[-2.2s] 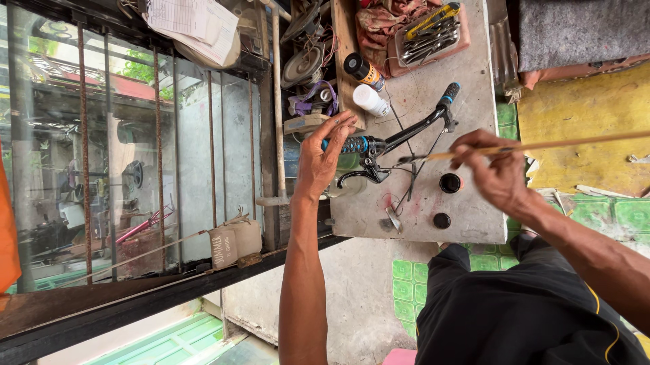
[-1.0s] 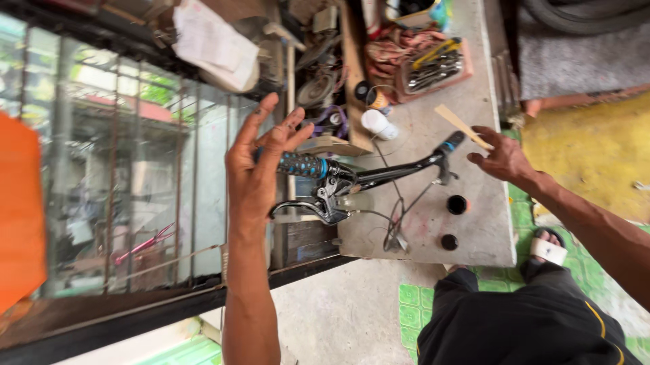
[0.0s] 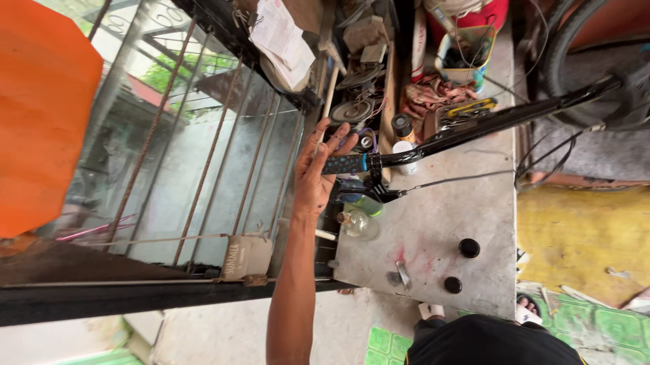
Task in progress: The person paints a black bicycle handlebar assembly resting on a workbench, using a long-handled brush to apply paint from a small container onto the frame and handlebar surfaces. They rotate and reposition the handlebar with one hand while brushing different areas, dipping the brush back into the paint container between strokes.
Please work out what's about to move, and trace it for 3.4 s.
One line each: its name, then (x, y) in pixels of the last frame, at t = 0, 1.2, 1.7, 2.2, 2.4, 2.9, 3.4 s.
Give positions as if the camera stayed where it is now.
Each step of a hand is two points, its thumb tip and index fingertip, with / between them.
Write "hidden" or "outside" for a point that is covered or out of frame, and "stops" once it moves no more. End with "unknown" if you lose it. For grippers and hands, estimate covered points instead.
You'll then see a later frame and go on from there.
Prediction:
black bicycle handlebar with blue grips: (487, 124) (478, 154) (432, 168) (427, 173) (425, 177) (419, 179) (414, 181)
long wooden-handled paintbrush: hidden (464, 98) (421, 135) (420, 133) (414, 139) (402, 143) (399, 137)
left hand: (322, 146)/(328, 121) (359, 166)/(407, 150) (378, 182)/(409, 171) (371, 204)/(375, 199) (364, 200)/(365, 208) (339, 194)/(373, 186) (360, 166)/(360, 147)
right hand: (581, 106)/(567, 100) (498, 104)/(486, 77) (445, 134)/(422, 116) (448, 128)/(433, 117) (434, 137)/(421, 121) (419, 154)/(415, 126) (413, 156)/(403, 134)

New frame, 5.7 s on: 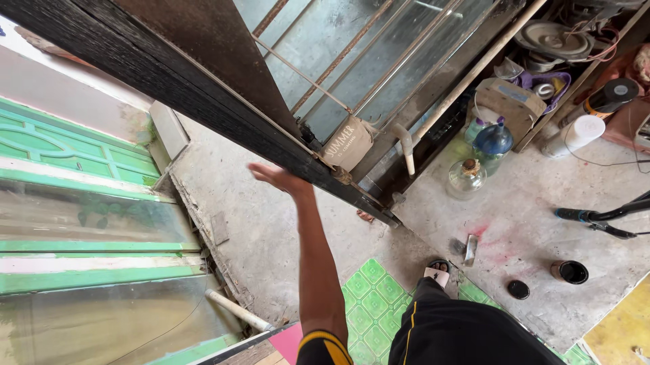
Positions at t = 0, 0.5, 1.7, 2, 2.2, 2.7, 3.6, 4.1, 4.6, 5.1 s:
left hand: (266, 157)/(247, 166) (347, 201)/(337, 189) outside outside outside outside outside outside outside outside

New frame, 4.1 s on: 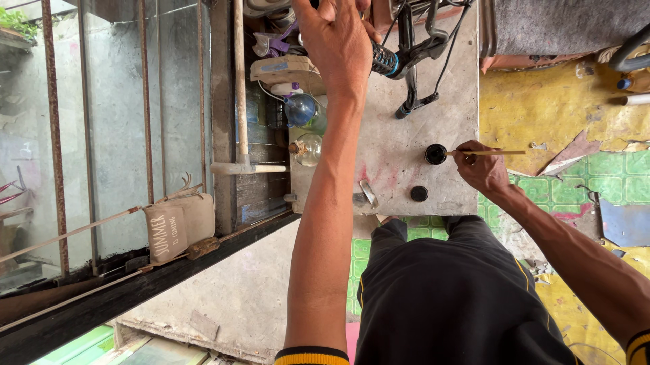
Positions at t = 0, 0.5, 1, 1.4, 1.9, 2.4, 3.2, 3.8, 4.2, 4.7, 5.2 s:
black bicycle handlebar with blue grips: (408, 56) (410, 49) (411, 47) (412, 43) stops
long wooden-handled paintbrush: (481, 153) (483, 161) (503, 114) (486, 106) (477, 102) (474, 100) (461, 124) (457, 130) (456, 131) (440, 139) (439, 143)
right hand: (448, 146)/(452, 145) (450, 152)/(452, 150) (467, 94)/(465, 94) (453, 86)/(451, 90) (442, 84)/(442, 88) (440, 79)/(440, 82) (440, 103)/(440, 102) (438, 108)/(439, 103) (433, 111)/(436, 105) (422, 124)/(423, 118) (418, 129)/(419, 123)

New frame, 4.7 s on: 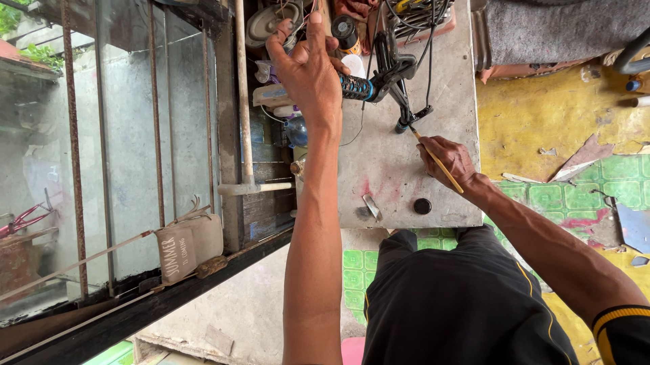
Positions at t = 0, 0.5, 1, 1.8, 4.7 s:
black bicycle handlebar with blue grips: (389, 69) (390, 73) (387, 77) (386, 72) (368, 87)
long wooden-handled paintbrush: (434, 157) (432, 161) (434, 159) (452, 148) (430, 171)
left hand: (315, 23)/(295, 20) (319, 27)/(299, 22) (318, 33)/(298, 28) (312, 25)/(294, 23) (338, 11)/(329, 22)
right hand: (416, 143)/(416, 137) (412, 148)/(412, 142) (411, 144)/(411, 140) (426, 127)/(428, 124) (416, 158)/(415, 151)

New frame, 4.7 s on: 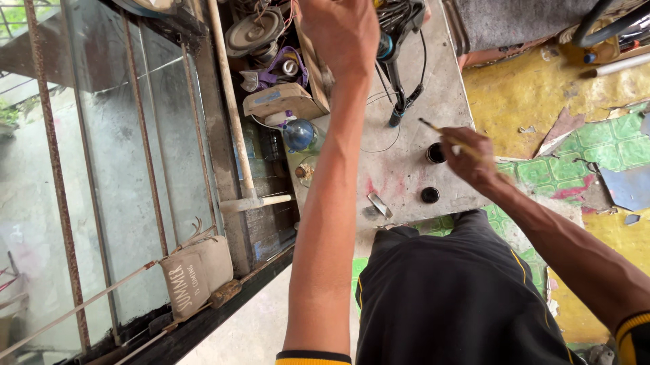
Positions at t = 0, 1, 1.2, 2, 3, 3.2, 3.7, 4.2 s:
black bicycle handlebar with blue grips: (392, 56) (397, 54) (397, 57) (395, 61) (410, 68) (417, 55) (418, 38) (417, 40)
long wooden-handled paintbrush: (457, 143) (566, 109) (565, 101) (512, 72) (488, 71) (476, 75) stops
left hand: outside (292, 11)/(273, 6) (286, 25)/(270, 21) (267, 27)/(258, 19) (290, 36)/(281, 15) (304, 35)/(297, 12) (322, 28)/(315, 7) (317, 31)/(313, 7)
right hand: (439, 133)/(437, 126) (520, 94)/(513, 96) (518, 87)/(511, 90) (474, 71)/(467, 73) (448, 77)/(443, 78) (441, 83)/(435, 83) stops

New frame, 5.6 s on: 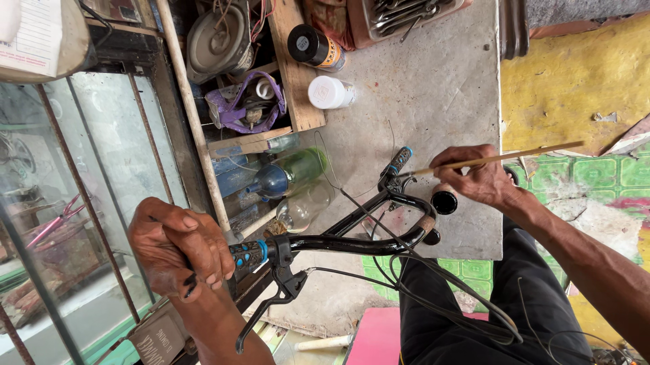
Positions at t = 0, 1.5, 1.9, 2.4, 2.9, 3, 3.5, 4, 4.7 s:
black bicycle handlebar with blue grips: (350, 231) (344, 230) (346, 227) (348, 224) (348, 226) (349, 227) (340, 244) (319, 284) (309, 289)
long wooden-handled paintbrush: (487, 159) (479, 163) (483, 163) (481, 166) (491, 159) (484, 162) (512, 158) (592, 254) (481, 288)
left hand: (180, 287)/(185, 219) (177, 281)/(184, 216) (178, 284)/(183, 214) (163, 277)/(183, 211) (176, 279)/(183, 210) (176, 276)/(183, 210) (179, 250)/(182, 192) (167, 241)/(157, 192) (147, 244)/(138, 208)
right hand: (438, 171)/(433, 166) (437, 174)/(431, 168) (438, 172)/(431, 168) (437, 169)/(432, 166) (434, 163)/(430, 161) (431, 165)/(426, 162) (454, 159)/(447, 156) (526, 227)/(527, 214) (443, 272)/(446, 264)

